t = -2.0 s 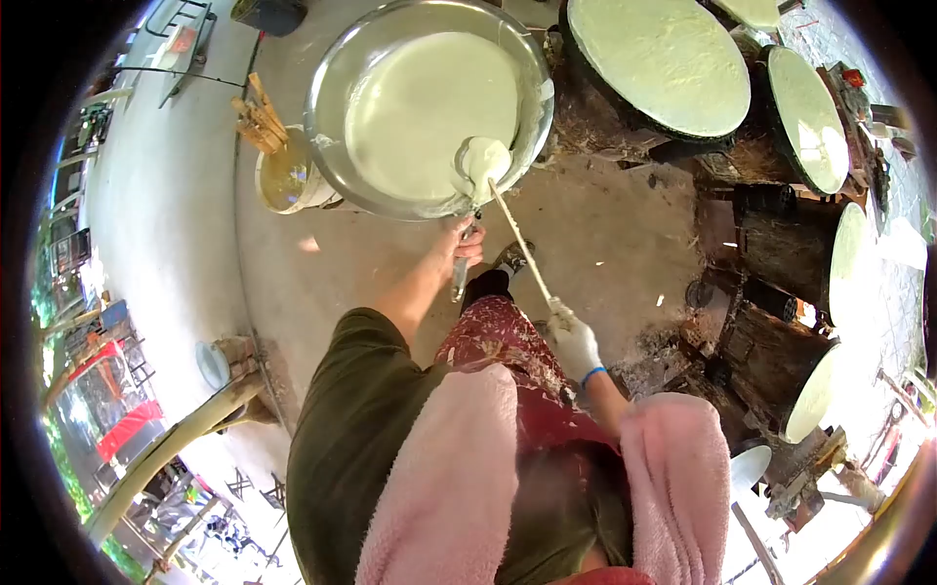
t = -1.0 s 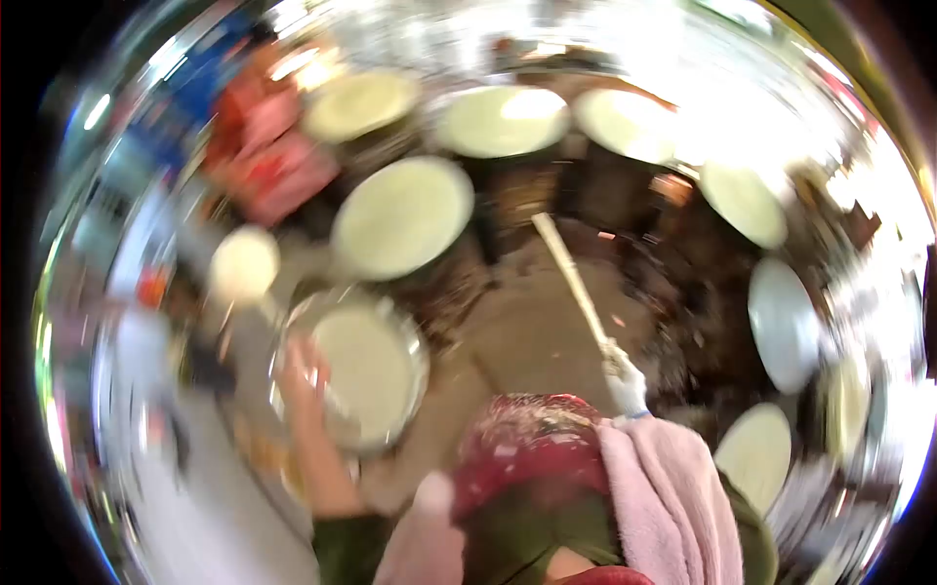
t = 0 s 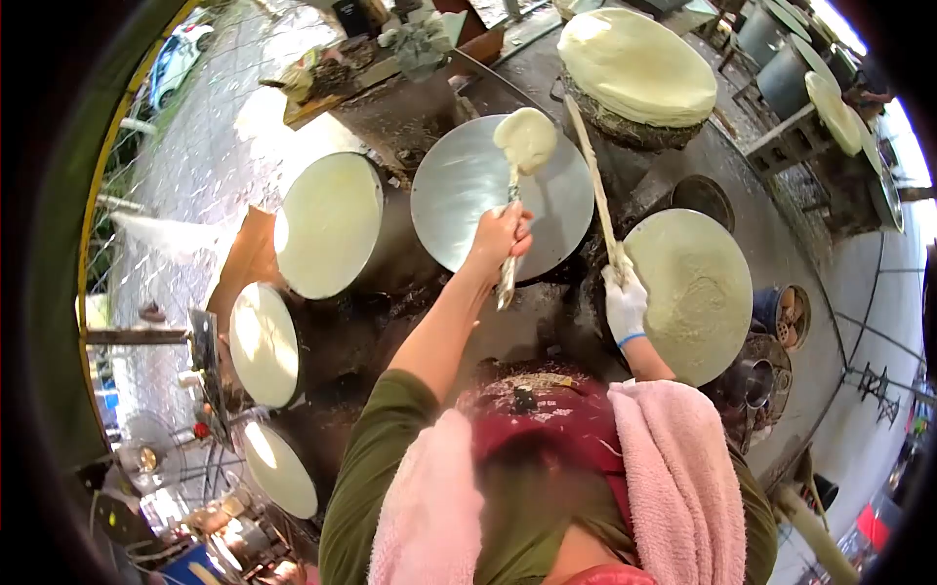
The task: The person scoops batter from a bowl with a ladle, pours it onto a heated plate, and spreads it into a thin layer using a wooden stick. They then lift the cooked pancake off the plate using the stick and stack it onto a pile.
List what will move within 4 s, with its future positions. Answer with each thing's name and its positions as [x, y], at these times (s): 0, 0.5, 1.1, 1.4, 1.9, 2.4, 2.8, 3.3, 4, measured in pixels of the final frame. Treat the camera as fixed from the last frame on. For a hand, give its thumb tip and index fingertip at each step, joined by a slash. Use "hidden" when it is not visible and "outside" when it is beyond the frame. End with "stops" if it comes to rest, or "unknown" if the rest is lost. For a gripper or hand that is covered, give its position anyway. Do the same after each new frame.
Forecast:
metal ladle: [515, 190] [455, 175] [369, 168] [375, 198] [369, 238] [372, 269] [371, 235] [408, 264] [305, 277]
long wooden spreading stick: [597, 187] [540, 184] [567, 185] [539, 177] [517, 166] [486, 192] [486, 203] [494, 220] [441, 229]
left hand: [521, 204]/[532, 224] [460, 201]/[449, 194] [386, 203]/[388, 202] [381, 233]/[383, 240] [384, 267]/[385, 275] [385, 299]/[387, 308] [381, 259]/[376, 269] [404, 301]/[394, 305] [315, 312]/[319, 313]
right hand: [611, 268]/[619, 247] [543, 240]/[549, 235] [574, 233]/[575, 227] [565, 220]/[564, 208] [560, 205]/[556, 198] [541, 216]/[533, 213] [548, 212]/[540, 210] [557, 230]/[551, 233] [436, 267]/[443, 271]

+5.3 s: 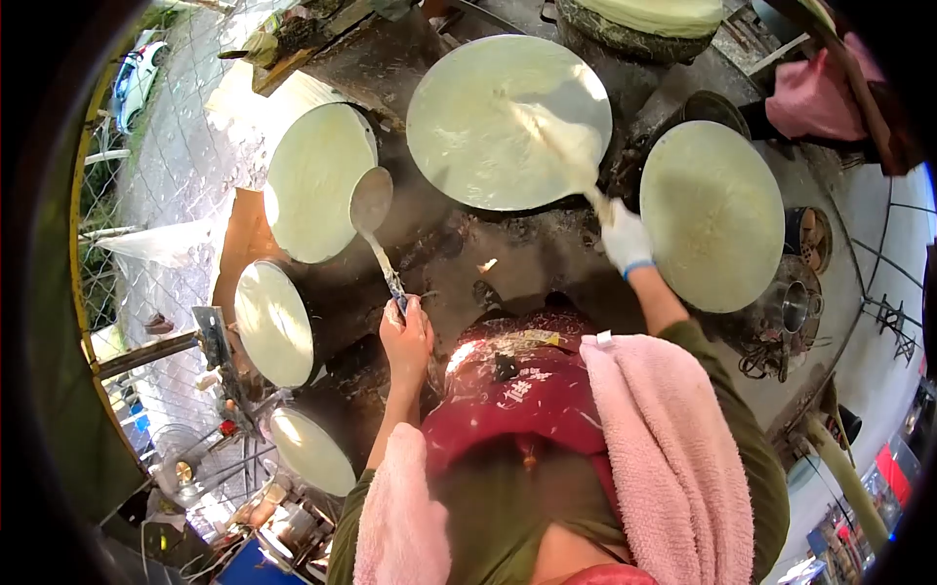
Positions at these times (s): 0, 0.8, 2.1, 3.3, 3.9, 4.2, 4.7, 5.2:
metal ladle: [384, 263] [407, 245] [475, 136] [283, 331] [236, 405] [277, 465] [448, 584] outside
long wooden spreading stick: [564, 158] [483, 67] [533, 145] [424, 169] [285, 143] [301, 356] [380, 490] [361, 525]
left hand: [413, 297]/[419, 301] [430, 281]/[434, 287] [492, 147]/[490, 152] [285, 346]/[297, 341] [239, 411]/[246, 406] [288, 471]/[288, 462] outside/[448, 579] outside
right hand: [604, 210]/[611, 213] [562, 112]/[565, 90] [546, 219]/[543, 215] [490, 202]/[487, 180] [332, 170]/[336, 152] [311, 327]/[299, 329] [386, 469]/[376, 461] [375, 509]/[360, 501]

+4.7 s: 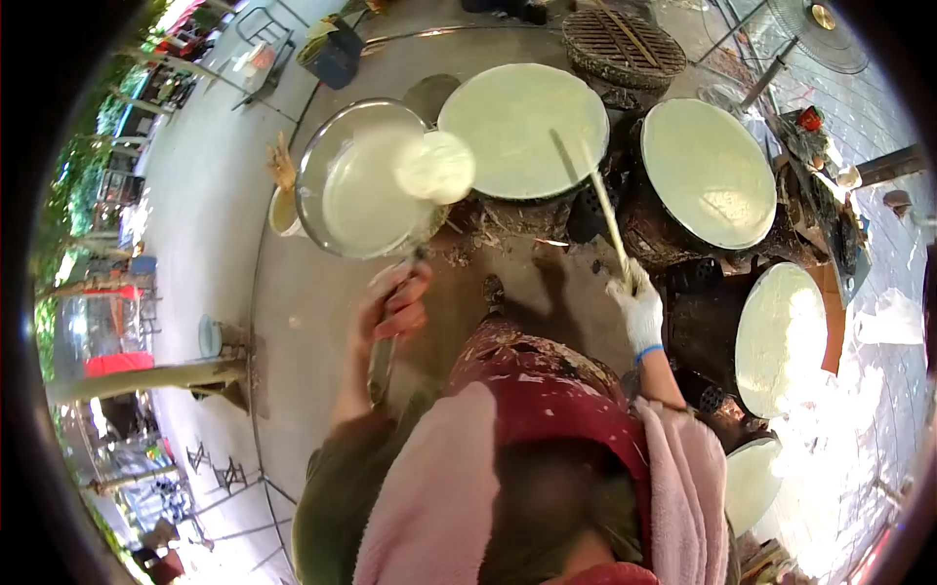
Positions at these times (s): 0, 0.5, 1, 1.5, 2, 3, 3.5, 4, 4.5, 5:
metal ladle: [414, 252] [284, 192] [305, 166] [336, 147] [366, 125] [481, 59] [518, 112] [420, 86] [395, 122] [397, 161]
long wooden spreading stick: [608, 216] [595, 72] [588, 54] [550, 43] outside [561, 29] [585, 118] [548, 114] [556, 105] [537, 104]
thin round pancake: [524, 130] [524, 130] [524, 130] [519, 131] [546, 75] [625, 46] [628, 53] stops
left hand: [397, 266]/[422, 273] [270, 216]/[284, 214] [292, 189]/[302, 182] [321, 178]/[332, 167] [355, 141]/[374, 137] [479, 63]/[492, 81] [512, 131]/[505, 118] [422, 105]/[420, 113] [399, 142]/[398, 149] [406, 176]/[406, 182]
right hand: [613, 284]/[629, 267] [590, 122]/[616, 118] [593, 107]/[607, 95] [579, 103]/[584, 91] [581, 1]/outside [610, 58]/[611, 49] [602, 174]/[616, 158] [547, 160]/[553, 157] [582, 142]/[580, 136] [572, 129]/[568, 128]

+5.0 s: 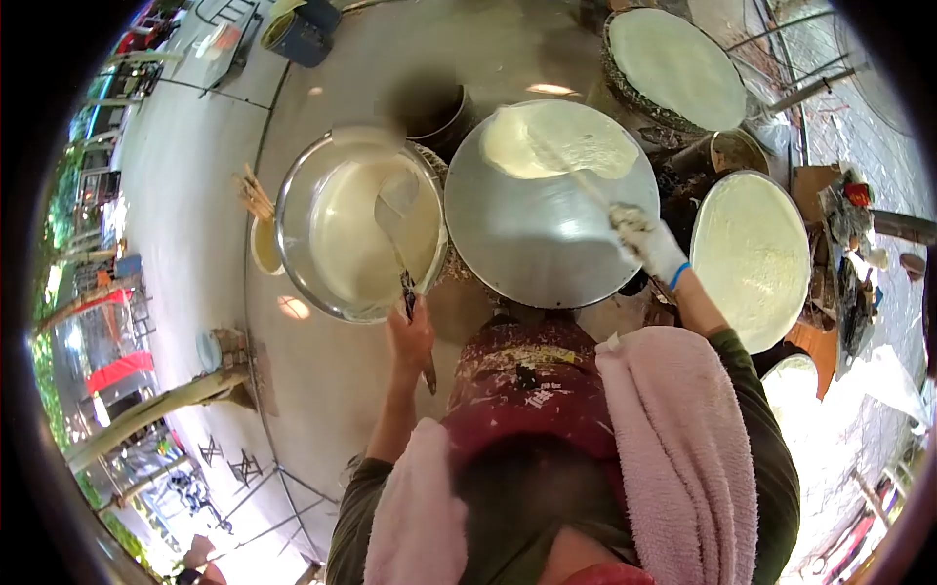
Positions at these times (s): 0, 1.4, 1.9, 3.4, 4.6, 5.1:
metal ladle: [404, 275] [458, 301] [344, 317] [429, 384] [474, 369] [480, 296]
long wooden spreading stick: [578, 178] [557, 255] [460, 245] [628, 216] [633, 229] [607, 244]
left hand: [418, 298]/[420, 307] [446, 352]/[441, 349] [360, 345]/[362, 348] [451, 400]/[454, 403] [492, 384]/[495, 397] [495, 311]/[493, 323]
right hand: [619, 226]/[613, 219] [634, 280]/[627, 273] [470, 299]/[479, 296] [654, 273]/[656, 278] [656, 286]/[651, 284] [655, 296]/[648, 285]

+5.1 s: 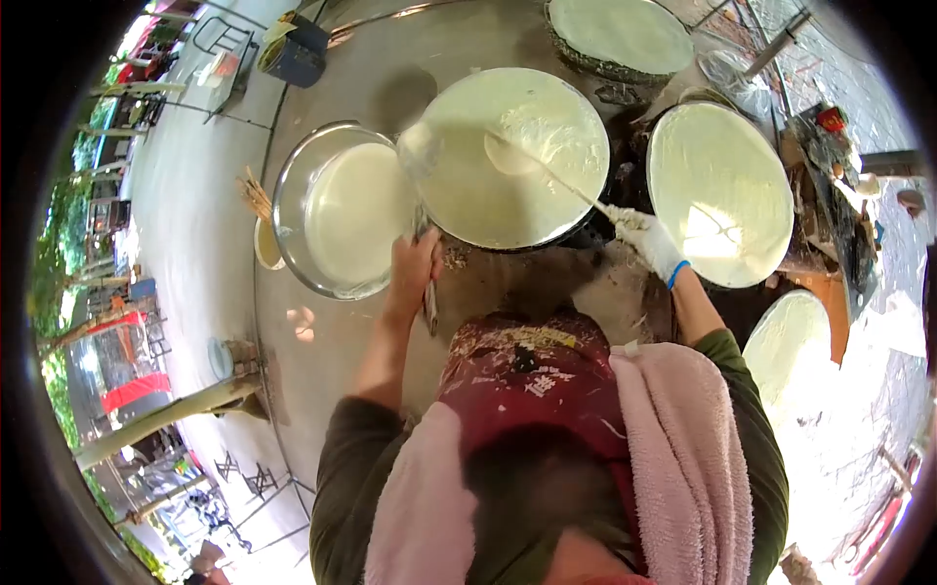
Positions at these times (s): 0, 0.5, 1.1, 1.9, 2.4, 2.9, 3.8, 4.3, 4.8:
metal ladle: [422, 216] [460, 199] [377, 231] [507, 221] [445, 209] [367, 222] [329, 283] [370, 217] [380, 280]
long wooden spreading stick: [556, 178] [532, 213] [504, 194] [817, 249] [831, 146] [721, 76] [532, 32] [502, 191] [425, 299]
thin round pancake: [720, 193] [720, 193] [720, 193] [720, 193] [732, 183] [740, 26] [616, 27] stops
left hand: [437, 230]/[437, 243] [471, 211]/[469, 214] [371, 247]/[376, 255] [469, 247]/[500, 248] [421, 241]/[445, 234] [362, 246]/[374, 241] [325, 308]/[337, 305] [364, 238]/[366, 235] [378, 286]/[385, 297]
right hand: [616, 224]/[607, 215] [551, 278]/[550, 268] [535, 276]/[537, 266] [769, 278]/[777, 276] [802, 200]/[809, 193] outside [601, 54]/[592, 39] [517, 281]/[535, 251] [453, 357]/[461, 339]

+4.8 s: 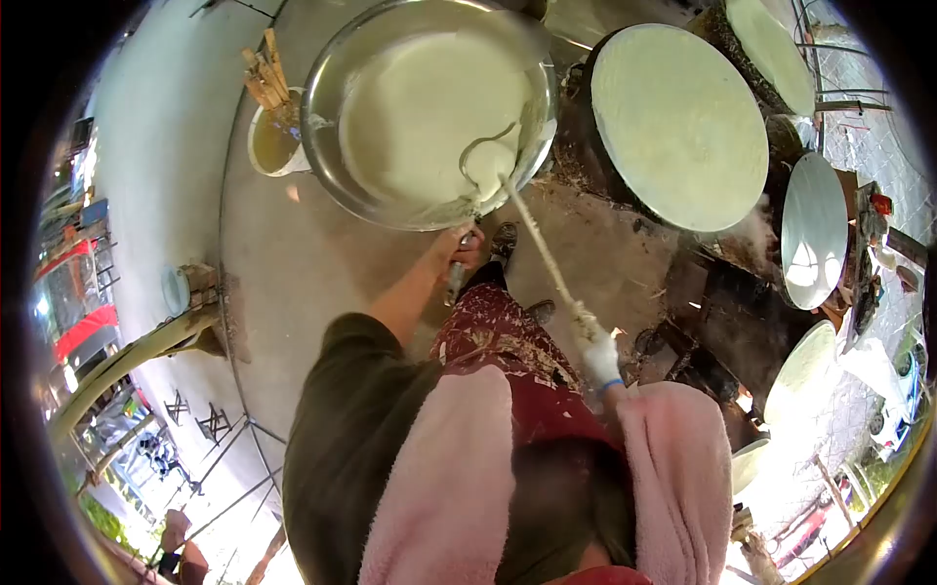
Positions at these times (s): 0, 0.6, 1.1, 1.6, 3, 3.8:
metal ladle: [474, 214] [296, 228] outside [882, 273] [824, 175] [807, 213]
long wooden spreading stick: [543, 252] [645, 309] [743, 281] [808, 335] [837, 250] [834, 234]
left hand: [470, 221]/[479, 238] [294, 265]/[329, 276] [641, 2]/[654, 56] [880, 273]/[872, 286] [818, 203]/[810, 205] [803, 241]/[796, 247]
right hand: [578, 330]/[585, 309] [625, 387]/[640, 367] [689, 355]/[702, 340] [769, 374]/[775, 367] [826, 289]/[819, 285] [833, 284]/[828, 277]

